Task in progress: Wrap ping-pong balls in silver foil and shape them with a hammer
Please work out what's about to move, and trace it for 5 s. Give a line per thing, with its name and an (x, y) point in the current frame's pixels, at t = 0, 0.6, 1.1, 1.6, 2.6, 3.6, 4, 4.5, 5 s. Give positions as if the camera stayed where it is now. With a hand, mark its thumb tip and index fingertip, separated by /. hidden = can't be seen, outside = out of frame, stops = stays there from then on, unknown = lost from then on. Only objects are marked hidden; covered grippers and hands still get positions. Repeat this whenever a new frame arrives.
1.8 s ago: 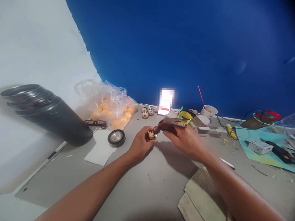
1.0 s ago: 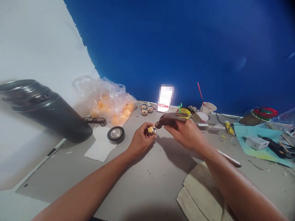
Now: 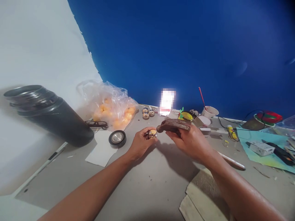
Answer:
orange ping-pong ball partly wrapped in silver foil: (152, 133) (153, 134) (155, 134) (155, 133) (154, 132) (153, 133) (152, 134) (152, 135) (146, 133)
claw hammer with wooden handle: (173, 125) (174, 123) (172, 124) (176, 120) (175, 122) (172, 127) (171, 128) (171, 128) (161, 139)
left hand: (159, 140)/(157, 132) (160, 139)/(159, 130) (161, 141)/(160, 131) (159, 137)/(158, 129) (153, 132)/(156, 129) (150, 131)/(156, 133) (149, 131)/(156, 135) (149, 131)/(155, 136) (146, 126)/(150, 128)
right hand: (168, 132)/(165, 130) (170, 130)/(166, 127) (169, 131)/(165, 127) (171, 128)/(165, 123) (170, 130)/(164, 124) (166, 133)/(160, 129) (167, 134)/(160, 130) (167, 133)/(162, 130) (167, 141)/(165, 137)

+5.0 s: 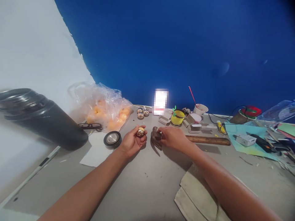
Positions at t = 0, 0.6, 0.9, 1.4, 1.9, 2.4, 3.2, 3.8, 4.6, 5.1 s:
orange ping-pong ball partly wrapped in silver foil: (141, 132) (143, 131) (145, 129) (147, 129) (149, 129) (149, 130) (147, 131) (146, 128) (143, 128) (146, 131)
claw hammer with wooden handle: (156, 137) (155, 139) (155, 139) (155, 138) (154, 138) (154, 138) (155, 139) (154, 139) (155, 139) (169, 118)
left hand: (141, 125)/(145, 127) (146, 130)/(146, 127) (150, 129)/(148, 127) (147, 128)/(150, 129) (151, 133)/(149, 124) (153, 134)/(149, 128) (150, 136)/(147, 127) (149, 129)/(147, 131) (147, 132)/(143, 126) (151, 135)/(147, 128)
right hand: (161, 139)/(159, 135) (156, 137)/(161, 138) (156, 135)/(162, 137) (155, 134)/(161, 136) (156, 134)/(161, 136) (155, 134)/(161, 136) (155, 134)/(161, 136) (155, 134)/(161, 137) (160, 145)/(161, 139) (166, 125)/(164, 123)

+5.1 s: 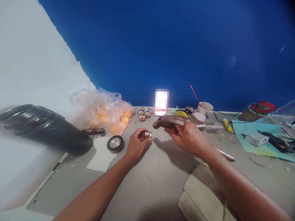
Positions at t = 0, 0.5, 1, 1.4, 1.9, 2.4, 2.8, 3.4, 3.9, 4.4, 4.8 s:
orange ping-pong ball partly wrapped in silver foil: (147, 134) (153, 138) (151, 136) (152, 136) (150, 134) (150, 136) (152, 135) (151, 135) (152, 135) (153, 137) (154, 139)
claw hammer with wooden handle: (169, 121) (163, 126) (169, 120) (168, 121) (169, 119) (168, 120) (168, 120) (168, 120) (168, 121) (165, 123) (164, 125)
left hand: (152, 139)/(148, 131) (155, 143)/(153, 133) (155, 139)/(151, 131) (156, 142)/(153, 133) (152, 137)/(152, 131) (153, 137)/(152, 130) (155, 139)/(154, 131) (149, 133)/(153, 131) (149, 135)/(152, 130) (152, 136)/(156, 134) (152, 137)/(156, 136)
right hand: (166, 129)/(164, 126) (165, 132)/(164, 133) (168, 128)/(165, 128) (167, 129)/(166, 131) (169, 127)/(169, 127) (167, 128)/(168, 130) (167, 128)/(166, 128) (168, 128)/(169, 129) (168, 129)/(169, 131) (166, 131)/(165, 130) (165, 132)/(164, 132)

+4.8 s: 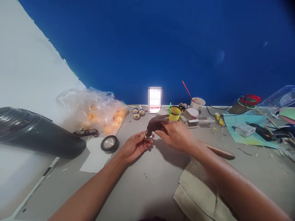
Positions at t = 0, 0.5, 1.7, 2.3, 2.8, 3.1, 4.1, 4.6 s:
orange ping-pong ball partly wrapped in silver foil: (148, 136) (147, 134) (144, 133) (144, 133) (142, 130) stops
left hand: (146, 135)/(150, 133) (144, 133)/(148, 133) (142, 131)/(147, 132) (142, 130)/(145, 133) (139, 129)/(141, 128) (140, 130)/(142, 127) (143, 135)/(140, 126) (143, 134)/(137, 126)

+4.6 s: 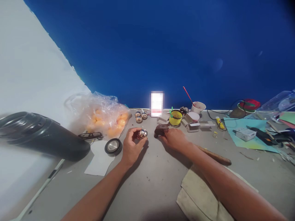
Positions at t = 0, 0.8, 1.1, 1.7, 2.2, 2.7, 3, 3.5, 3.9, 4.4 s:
orange ping-pong ball partly wrapped in silver foil: (143, 133) (146, 134) (149, 137) (147, 136) stops
left hand: (146, 137)/(141, 130) (144, 135)/(145, 129) (148, 141)/(148, 133) (150, 142)/(146, 133) (143, 133)/(144, 128) (150, 139)/(146, 130) (148, 139)/(148, 131) (149, 140)/(150, 132) (151, 143)/(150, 133) (150, 141)/(146, 131)

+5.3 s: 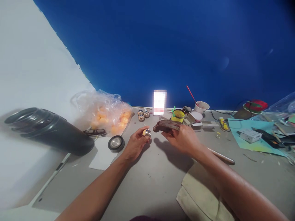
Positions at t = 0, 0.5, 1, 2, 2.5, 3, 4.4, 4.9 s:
claw hammer with wooden handle: (167, 125) (166, 126) (168, 124) (165, 127) (164, 129) (166, 126) (164, 128) (163, 130)
left hand: (151, 137)/(149, 127) (151, 138)/(151, 129) (150, 136)/(150, 128) (148, 134)/(151, 130) (147, 134)/(151, 131) (147, 133)/(150, 133) stops
right hand: (164, 132)/(165, 131) (163, 133)/(161, 129) (164, 131)/(163, 128) (163, 133)/(162, 131) stops

